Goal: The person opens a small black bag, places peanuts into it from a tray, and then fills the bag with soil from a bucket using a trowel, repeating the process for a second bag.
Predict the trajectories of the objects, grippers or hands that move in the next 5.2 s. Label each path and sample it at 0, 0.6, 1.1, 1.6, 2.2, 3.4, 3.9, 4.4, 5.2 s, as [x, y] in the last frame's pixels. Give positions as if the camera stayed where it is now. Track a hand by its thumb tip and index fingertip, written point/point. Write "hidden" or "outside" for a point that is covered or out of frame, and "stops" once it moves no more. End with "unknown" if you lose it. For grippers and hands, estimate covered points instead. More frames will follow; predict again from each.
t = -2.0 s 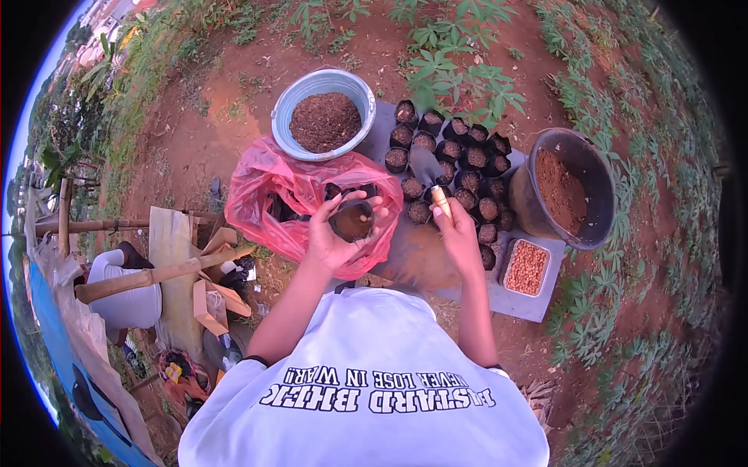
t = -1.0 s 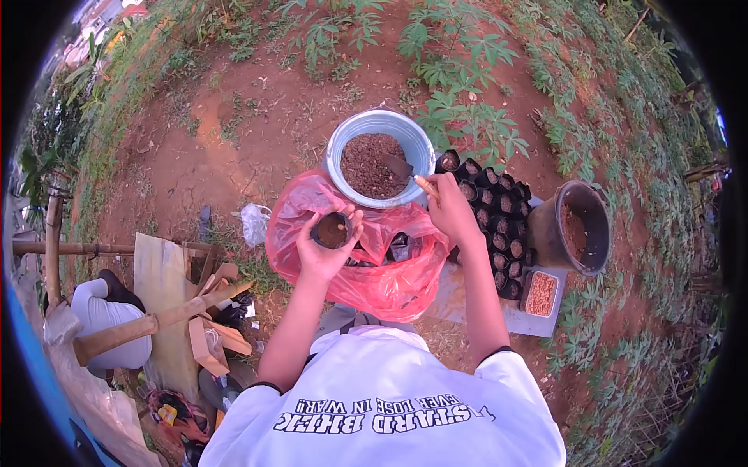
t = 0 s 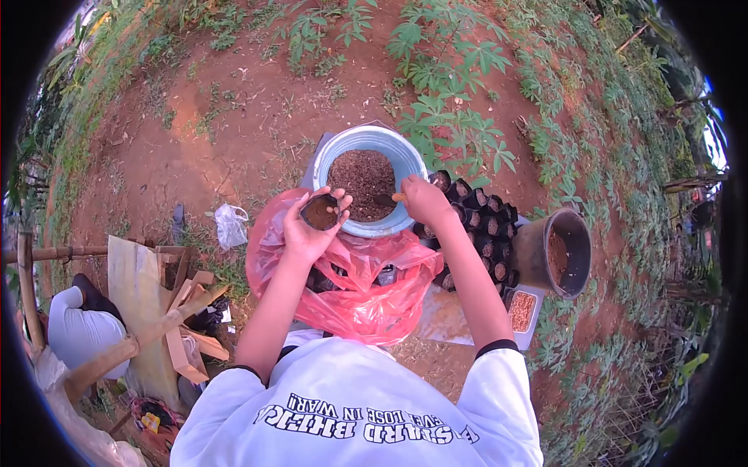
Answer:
garden trowel with wooden handle: [394, 198] [394, 191] [391, 192] [384, 197] [377, 195] [376, 193] [379, 189] [397, 191] [369, 205]
right hand: [407, 198]/[408, 190] [408, 194]/[408, 186] [405, 190]/[404, 183] [402, 195]/[399, 189] [396, 199]/[391, 189] [397, 197]/[392, 189] [403, 195]/[398, 187] [422, 195]/[420, 189] [406, 204]/[401, 199]

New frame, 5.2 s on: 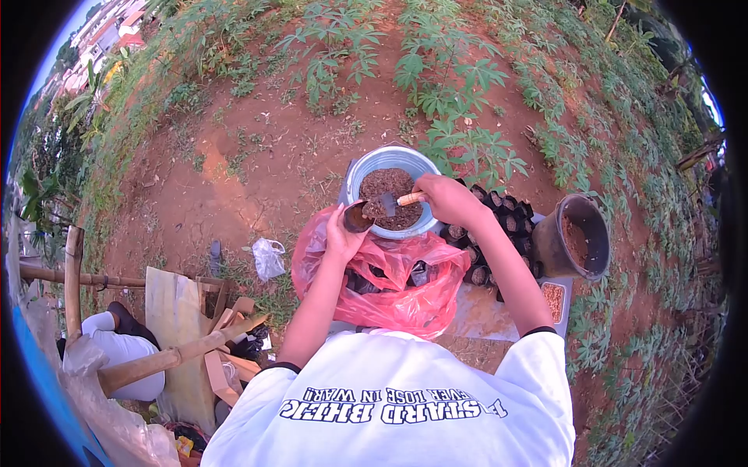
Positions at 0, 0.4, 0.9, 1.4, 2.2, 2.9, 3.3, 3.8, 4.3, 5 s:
small black planting bag: [358, 217] [357, 218] [358, 218] [358, 218] [358, 218] [358, 217] [357, 217] [357, 218] [352, 219] [321, 224]
garden trowel with wooden handle: [397, 202] [396, 204] [397, 201] [405, 197] [412, 212] [410, 212] [403, 216] [398, 217] [395, 216] [392, 213]
left hand: [341, 204]/[358, 198] [341, 205]/[360, 199] [341, 205]/[360, 199] [340, 206]/[359, 200] [342, 205]/[362, 199] [345, 203]/[364, 199] [343, 203]/[364, 199] [342, 204]/[364, 199] [333, 206]/[358, 201] [300, 214]/[324, 204]
right hand: [427, 197]/[422, 194] [426, 199]/[420, 195] [427, 198]/[422, 194] [436, 193]/[430, 188] [425, 210]/[423, 206] [424, 212]/[422, 205] [417, 215]/[415, 210] [412, 217]/[414, 212] stops

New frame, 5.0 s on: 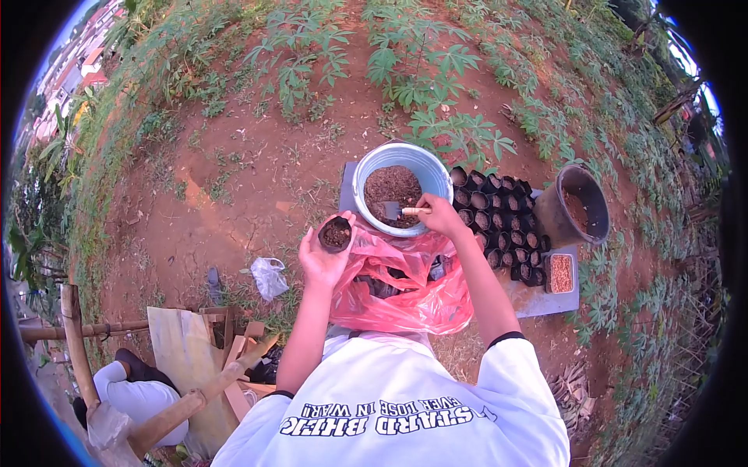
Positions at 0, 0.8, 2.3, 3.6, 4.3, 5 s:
small black planting bag: [335, 235] [355, 227] [375, 234] [346, 251] [353, 246] [353, 254]
garden trowel with wooden handle: [402, 211] [425, 213] [422, 217] [421, 185] [420, 194] [410, 202]
left hand: [310, 227]/[334, 213] [331, 220]/[355, 208] [350, 224]/[370, 213] [326, 245]/[343, 229] [334, 241]/[351, 224] [331, 249]/[349, 232]
right hand: [419, 213]/[420, 208] [453, 219]/[448, 212] [453, 223]/[451, 212] [430, 185]/[430, 180] [425, 191]/[431, 186] [419, 200]/[420, 198]

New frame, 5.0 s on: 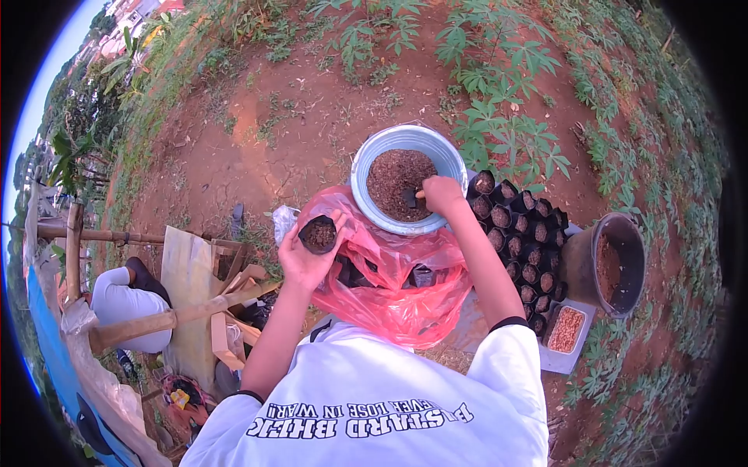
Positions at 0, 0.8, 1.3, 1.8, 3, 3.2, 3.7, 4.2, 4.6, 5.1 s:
small black planting bag: [318, 235] [319, 241] [316, 243] [327, 237] [294, 223] [291, 215] [315, 197] [344, 201] stops
garden trowel with wooden handle: [417, 195] [413, 191] [412, 195] [410, 202] [405, 189] [407, 190] [422, 195] [393, 208] [365, 205] [345, 199]
left hand: [295, 224]/[322, 211] [299, 229]/[327, 218] [297, 232]/[327, 218] [307, 224]/[338, 214] [275, 211]/[301, 202] [272, 205]/[299, 196] [297, 182]/[329, 180] [327, 181]/[354, 182] [324, 182]/[352, 181] [329, 181]/[347, 181]
right hand: [428, 195]/[430, 193] [419, 189]/[424, 184] [416, 195]/[429, 194] [414, 202]/[427, 198] [414, 193]/[425, 189] [417, 195]/[426, 191] [433, 202]/[446, 203] [406, 222]/[421, 216] [378, 218]/[396, 213] [356, 207]/[377, 203]

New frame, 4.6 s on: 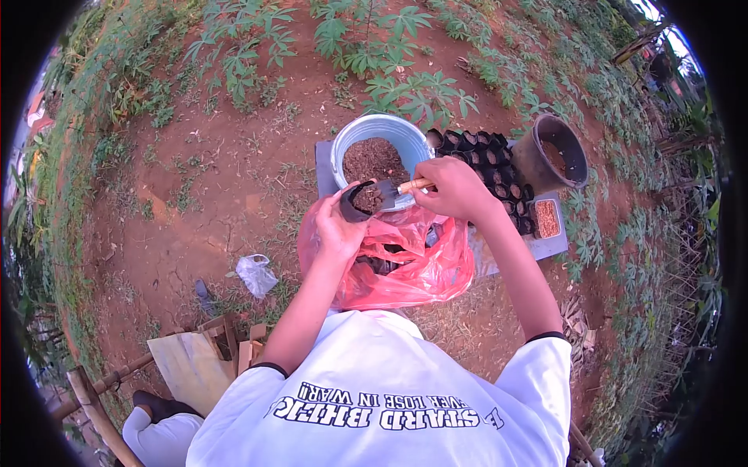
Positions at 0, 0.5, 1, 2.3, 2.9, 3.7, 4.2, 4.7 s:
small black planting bag: [361, 201] [359, 205] [363, 204] [319, 244] [329, 263] [333, 260] [325, 256] [321, 241]
garden trowel with wooden handle: [397, 189] [380, 193] [393, 189] [403, 166] [396, 168] [394, 175] stops
left hand: [337, 192]/[359, 180] [342, 188]/[353, 182] [342, 188]/[358, 181] [299, 238]/[314, 220] [309, 261]/[320, 239] [313, 257]/[322, 239] [306, 253]/[315, 236] [299, 238]/[312, 220]
right hand: [416, 193]/[427, 183] [395, 193]/[409, 182] [412, 186]/[423, 176] [406, 163]/[407, 159] [408, 161]/[404, 158] [406, 170]/[404, 166] stops

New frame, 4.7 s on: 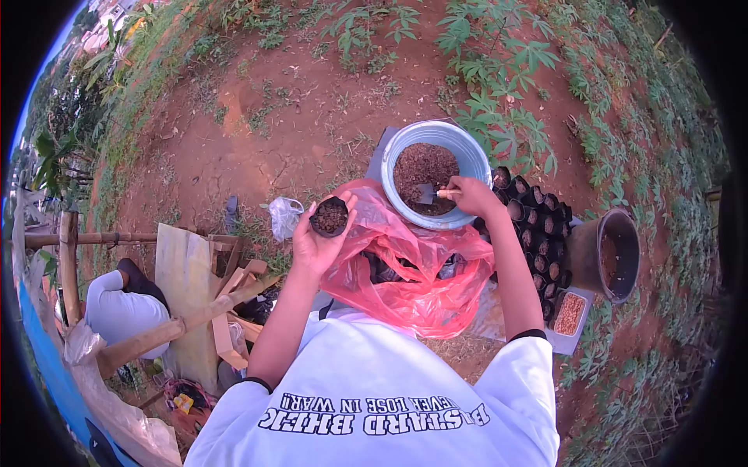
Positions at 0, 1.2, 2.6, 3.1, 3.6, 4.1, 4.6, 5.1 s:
small black planting bag: [330, 217] [363, 200] [371, 206] [347, 214] [343, 237] [348, 241] [353, 245] [340, 246]
garden trowel with wooden handle: [437, 194] [430, 204] [474, 207] [461, 199] [446, 196] [438, 195] stops
left hand: [310, 204]/[333, 194] [342, 181]/[368, 177] [351, 187]/[379, 184] [324, 199]/[356, 191] [317, 225]/[343, 213] unknown
right hand: [450, 195]/[450, 191] [452, 213]/[451, 204] [498, 219]/[501, 213] [481, 203]/[479, 199] [464, 197]/[461, 191] [457, 195]/[453, 188] [451, 199]/[445, 193] [455, 198]/[449, 193]

